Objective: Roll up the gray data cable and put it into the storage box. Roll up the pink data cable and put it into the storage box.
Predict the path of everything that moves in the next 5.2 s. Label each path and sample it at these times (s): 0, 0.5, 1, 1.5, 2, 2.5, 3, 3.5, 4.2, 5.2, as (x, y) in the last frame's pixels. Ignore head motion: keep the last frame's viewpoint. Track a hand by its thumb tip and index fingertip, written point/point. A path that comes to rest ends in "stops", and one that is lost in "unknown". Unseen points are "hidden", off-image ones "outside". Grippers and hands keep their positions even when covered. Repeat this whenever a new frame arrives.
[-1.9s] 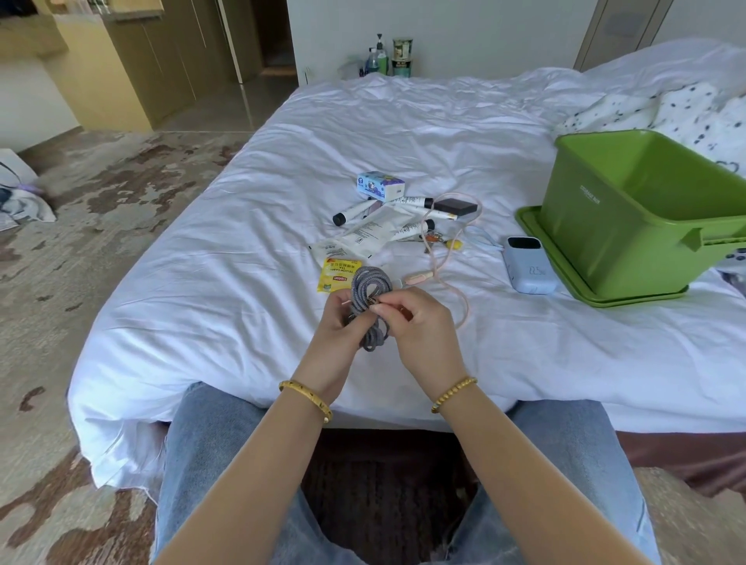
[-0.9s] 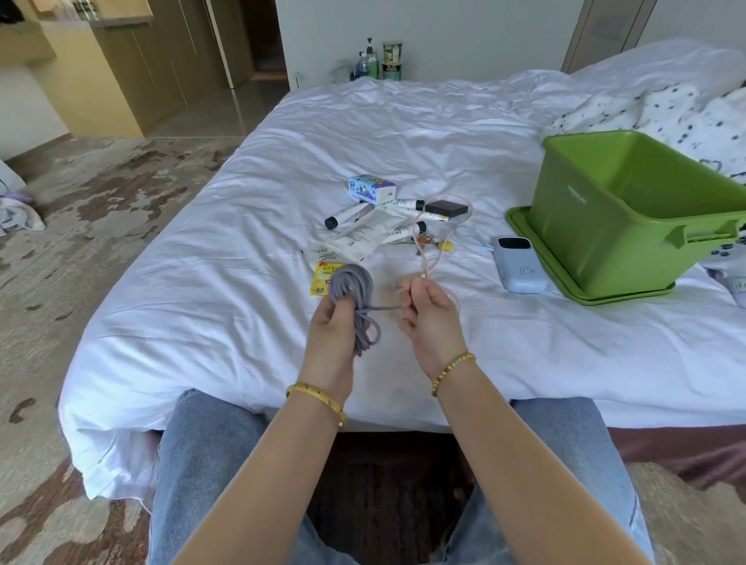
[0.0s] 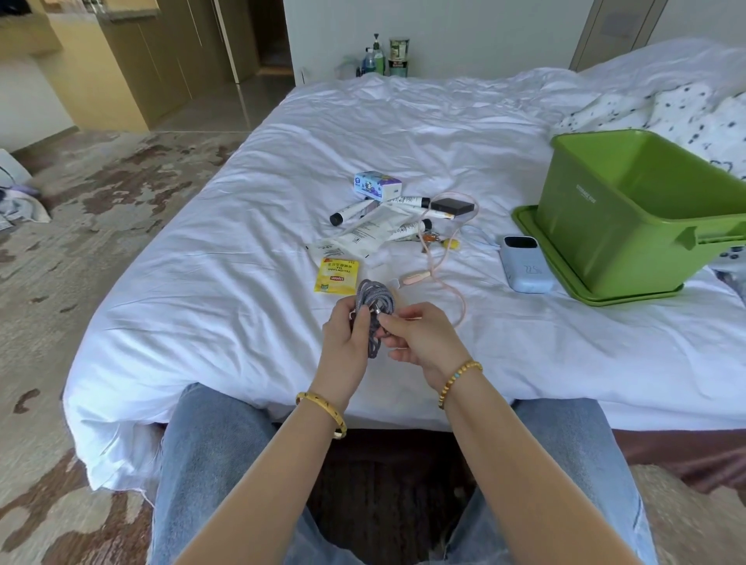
gray data cable: (374, 310) (381, 328) (392, 325) (378, 333) (383, 321) (390, 318) (394, 322) (415, 310) (653, 133) (643, 196)
left hand: (364, 305)/(372, 305) (375, 319)/(383, 316) (409, 343)/(398, 310) (383, 326)/(380, 316) (389, 339)/(381, 313) (376, 323)/(394, 316) (380, 325)/(405, 323) (395, 314)/(409, 305) (475, 246)/(490, 239) (363, 316)/(402, 284)
right hand: (379, 313)/(387, 312) (379, 322)/(380, 315) (396, 322)/(399, 327) (382, 322)/(384, 321) (399, 305)/(394, 313) (403, 310)/(398, 295) (410, 304)/(409, 308) (426, 290)/(435, 284) (640, 147)/(650, 148) (407, 299)/(401, 302)

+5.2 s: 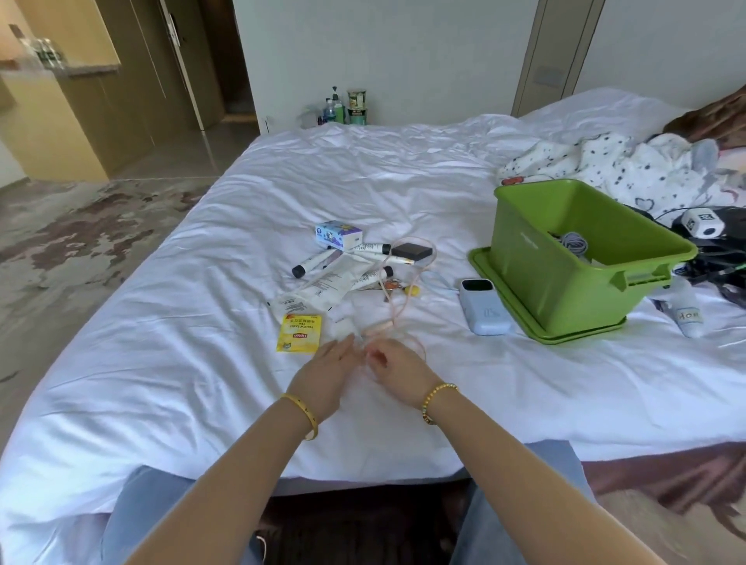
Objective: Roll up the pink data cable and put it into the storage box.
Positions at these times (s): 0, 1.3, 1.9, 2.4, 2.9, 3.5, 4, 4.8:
pink data cable with white charger: (347, 332) (364, 363) (341, 367) (353, 389) (380, 437) (324, 378) (350, 407) (337, 384)
left hand: (327, 375)/(365, 338) (377, 356)/(371, 360) (348, 356)/(355, 361) (371, 385)/(363, 397) (389, 441)/(392, 436) (317, 369)/(331, 375) (355, 401)/(360, 403) (331, 358)/(349, 375)
right hand: (370, 354)/(365, 357) (412, 321)/(395, 334) (363, 359)/(345, 371) (355, 409)/(372, 431) (374, 406)/(377, 419) (357, 396)/(351, 417) (375, 390)/(384, 408) (354, 396)/(345, 418)

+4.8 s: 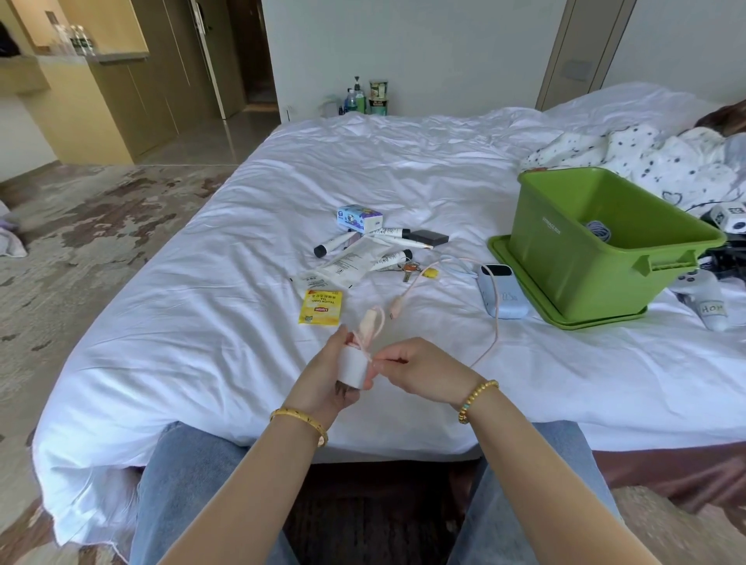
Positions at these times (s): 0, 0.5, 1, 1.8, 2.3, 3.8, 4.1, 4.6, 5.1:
pink data cable with white charger: (359, 351) (370, 382) (367, 360) (366, 350) (347, 353) (358, 357) (366, 390) (360, 355) (355, 355)
left hand: (354, 325)/(370, 343) (376, 367)/(382, 376) (372, 333)/(378, 342) (367, 329)/(384, 338) (354, 328)/(367, 341) (358, 339)/(367, 344) (377, 374)/(377, 376) (361, 332)/(372, 325) (359, 327)/(370, 339)
right hand: (375, 362)/(366, 382) (391, 369)/(412, 384) (387, 335)/(378, 330) (374, 357)/(365, 374) (381, 351)/(403, 374) (379, 362)/(377, 377) (385, 353)/(404, 361) (369, 332)/(359, 343) (370, 347)/(374, 369)

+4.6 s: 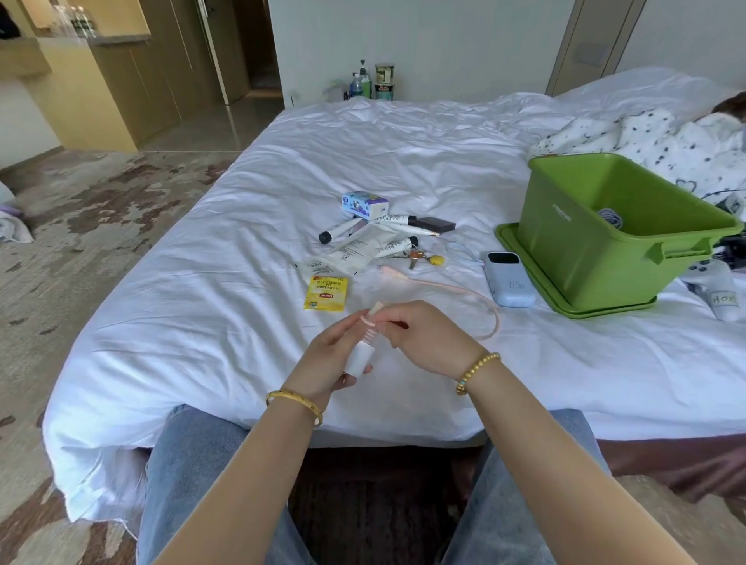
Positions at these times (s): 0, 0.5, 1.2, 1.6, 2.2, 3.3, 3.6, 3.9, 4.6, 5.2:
pink data cable with white charger: (366, 340) (361, 340) (387, 373) (362, 343) (376, 390) (354, 352) (381, 387) (369, 349) (364, 345) (381, 368)
left hand: (367, 317)/(378, 310) (365, 312)/(376, 325) (396, 361)/(396, 361) (362, 318)/(377, 324) (393, 370)/(393, 380) (354, 321)/(373, 347) (396, 362)/(382, 374) (371, 329)/(379, 339) (361, 317)/(380, 334) (392, 341)/(388, 361)
right hand: (375, 317)/(365, 329) (376, 333)/(380, 355) (389, 337)/(394, 357) (386, 317)/(379, 333) (387, 348)/(414, 359) (380, 357)/(393, 379) (381, 343)/(396, 345) (373, 326)/(375, 342) (385, 355)/(389, 370) (386, 330)/(381, 333)

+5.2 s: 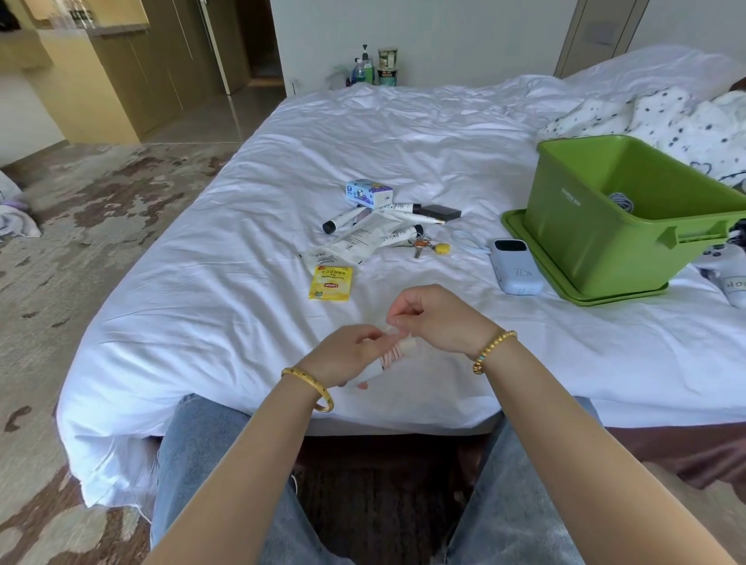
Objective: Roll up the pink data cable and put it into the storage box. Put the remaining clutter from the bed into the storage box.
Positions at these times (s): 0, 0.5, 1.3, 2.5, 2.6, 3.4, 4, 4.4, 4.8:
pink data cable with white charger: (387, 356) (373, 323) (392, 328) (426, 266) (461, 245) hidden hidden hidden hidden
yellow tea bag packet: (331, 282) (331, 282) (331, 282) (331, 282) (331, 282) (331, 282) (331, 282) (341, 293) (351, 261)
left hand: (398, 330)/(394, 350) (377, 310)/(372, 323) (377, 307)/(398, 315) (408, 263)/(427, 261) (442, 253)/(464, 239) (428, 244)/(440, 243) (340, 269)/(317, 260) (344, 287)/(323, 270) (344, 249)/(344, 250)
right hand: (391, 319)/(386, 322) (417, 304)/(411, 305) (384, 320)/(378, 321) (423, 267)/(415, 254) (443, 251)/(445, 237) (633, 197)/(627, 205) (414, 251)/(418, 230) (425, 254)/(432, 249) (434, 261)/(437, 262)

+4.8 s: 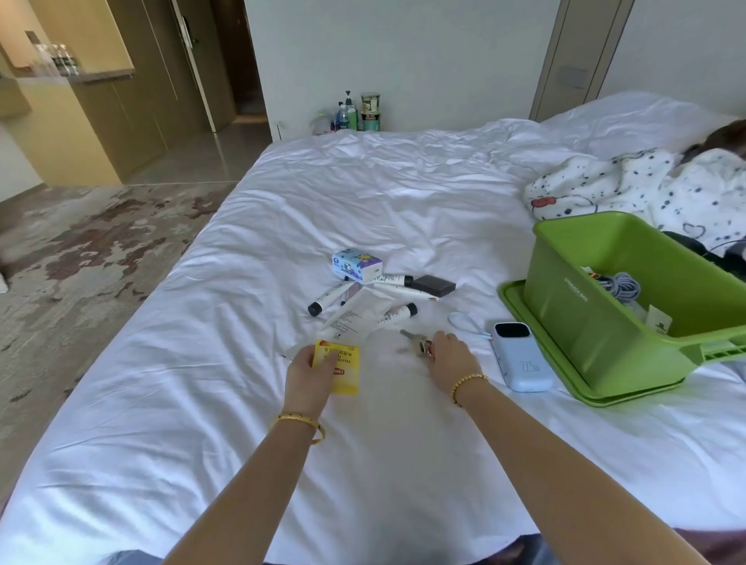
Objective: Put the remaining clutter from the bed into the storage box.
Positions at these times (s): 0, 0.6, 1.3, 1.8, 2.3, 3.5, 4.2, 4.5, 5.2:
yellow tea bag packet: (339, 367) (529, 281) (587, 298) (625, 309) stops
keys with yellow tag: (421, 344) (614, 253) hidden hidden hidden hidden hidden hidden hidden
white sachet with bold print: (303, 351) (303, 351) (303, 351) (303, 351) (328, 369) (477, 268) (668, 304) stops
white sachet with fine print: (353, 320) (353, 320) (353, 320) (353, 320) (352, 322) (600, 226) (648, 322) (629, 285) (629, 285)
left hand: (332, 352)/(332, 352) (507, 279)/(509, 261) (500, 305)/(497, 291) (324, 362)/(282, 355) (328, 374)/(308, 382) (439, 282)/(452, 283) (569, 272)/(550, 255) (440, 300)/(432, 281) (352, 321)/(355, 317)
right hand: (431, 352)/(434, 351) (633, 265)/(629, 254) (622, 268)/(614, 243) (365, 350)/(381, 340) (356, 347)/(356, 350) (653, 247)/(647, 252) (706, 314)/(692, 290) (567, 313)/(558, 278) (419, 337)/(409, 292)

